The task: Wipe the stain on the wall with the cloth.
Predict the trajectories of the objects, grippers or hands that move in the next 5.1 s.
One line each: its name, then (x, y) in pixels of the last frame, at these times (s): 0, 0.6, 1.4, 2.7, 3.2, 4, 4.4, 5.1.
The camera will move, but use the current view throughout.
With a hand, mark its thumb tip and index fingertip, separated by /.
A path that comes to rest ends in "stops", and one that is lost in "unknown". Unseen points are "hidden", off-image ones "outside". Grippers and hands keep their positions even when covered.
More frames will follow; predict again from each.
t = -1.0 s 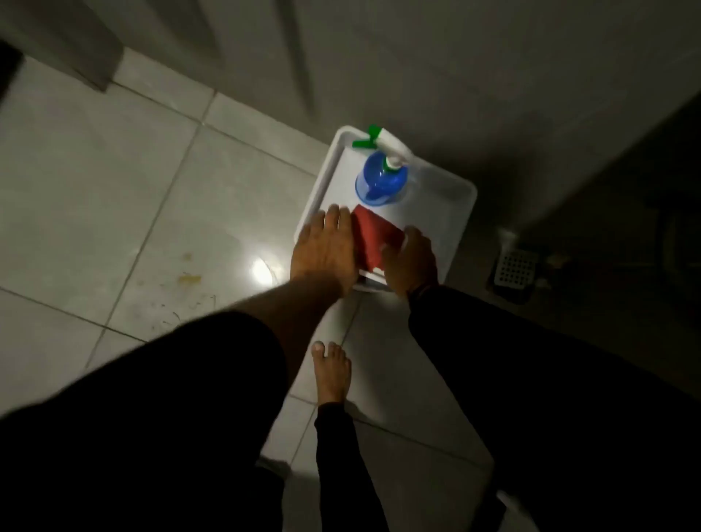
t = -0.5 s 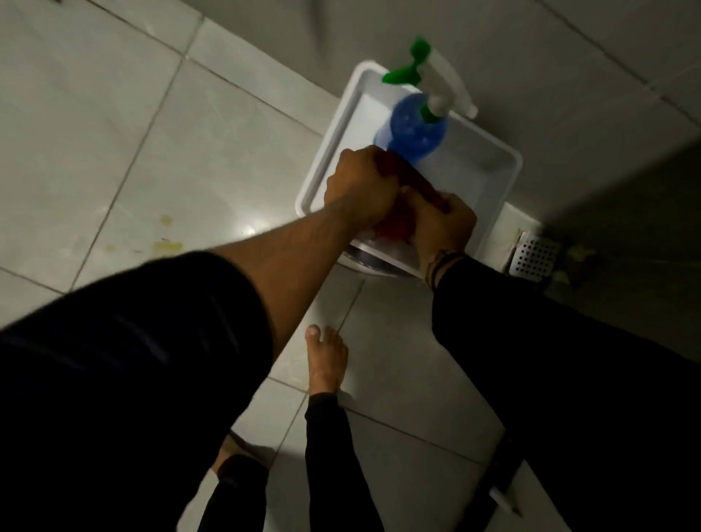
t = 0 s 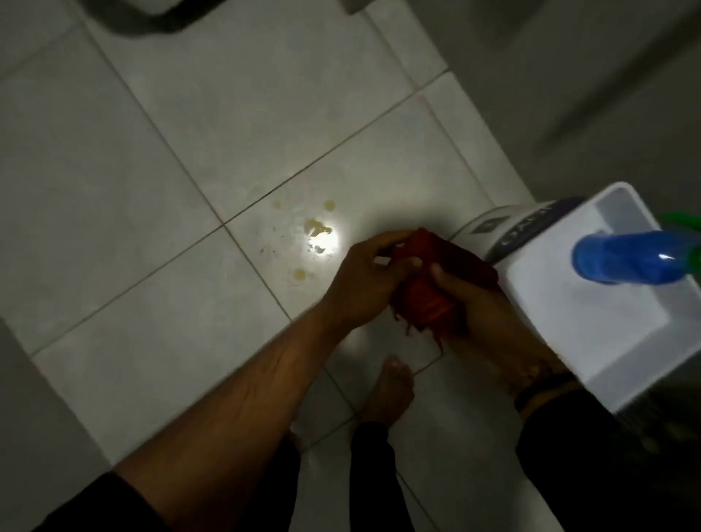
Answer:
red cloth: (434, 281) (269, 208) (294, 310) (326, 200) (289, 226) (273, 255) (344, 279) (312, 203)
left hand: (418, 257)/(414, 229) (234, 287)/(208, 272) stops
right hand: (432, 268)/(415, 257) (276, 222)/(265, 188) (295, 322)/(286, 297) (316, 211)/(325, 177) (296, 239)/(290, 205) (278, 267)/(267, 237) (340, 279)/(341, 263) (303, 212)/(314, 182)

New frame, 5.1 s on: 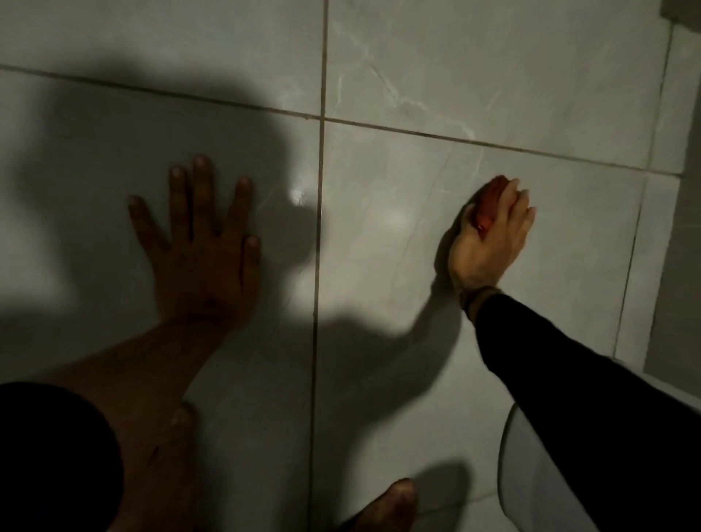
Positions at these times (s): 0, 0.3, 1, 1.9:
red cloth: (492, 206) (330, 295) (473, 319) outside
left hand: (246, 237)/(233, 177) (245, 236)/(232, 177) (248, 236)/(235, 177) (516, 531)/(473, 485)
right hand: (458, 205)/(499, 176) (323, 305)/(311, 259) (459, 301)/(488, 274) outside

